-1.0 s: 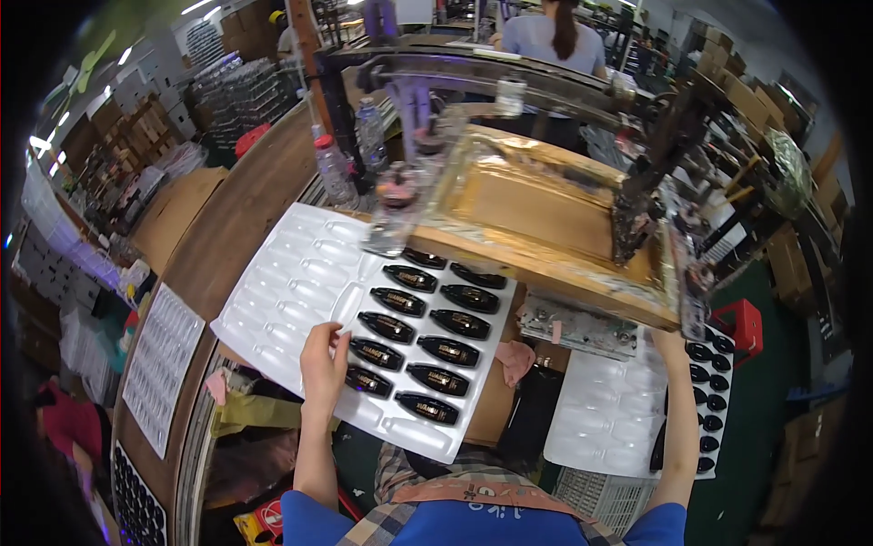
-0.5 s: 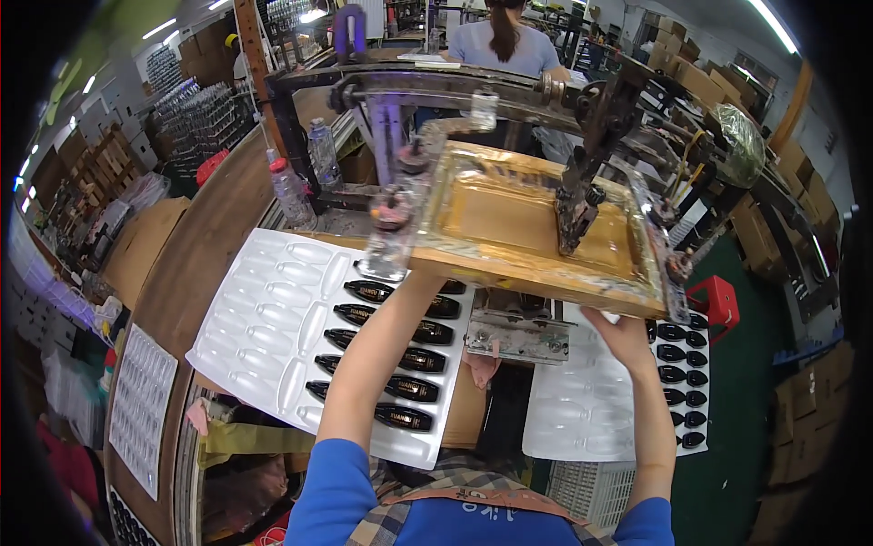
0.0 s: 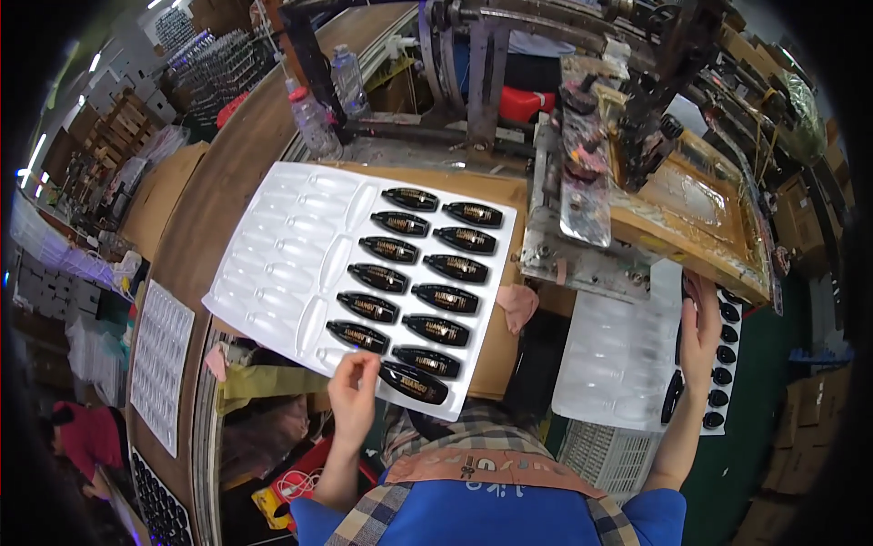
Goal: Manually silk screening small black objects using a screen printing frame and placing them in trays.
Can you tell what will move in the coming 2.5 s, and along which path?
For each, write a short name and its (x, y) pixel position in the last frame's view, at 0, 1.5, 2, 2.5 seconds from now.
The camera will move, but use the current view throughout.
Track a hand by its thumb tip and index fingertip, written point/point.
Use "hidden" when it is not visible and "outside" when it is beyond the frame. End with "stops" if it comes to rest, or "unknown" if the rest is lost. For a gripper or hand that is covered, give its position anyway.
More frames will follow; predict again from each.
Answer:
black oval plastic shell: hidden (349, 339) (353, 369) (350, 368)
left hand: (373, 360)/(374, 357) (315, 306)/(319, 308) (321, 341)/(316, 355) (326, 334)/(311, 356)
right hand: (679, 304)/(691, 276) (626, 276)/(639, 248) (677, 351)/(695, 334) (700, 351)/(714, 332)

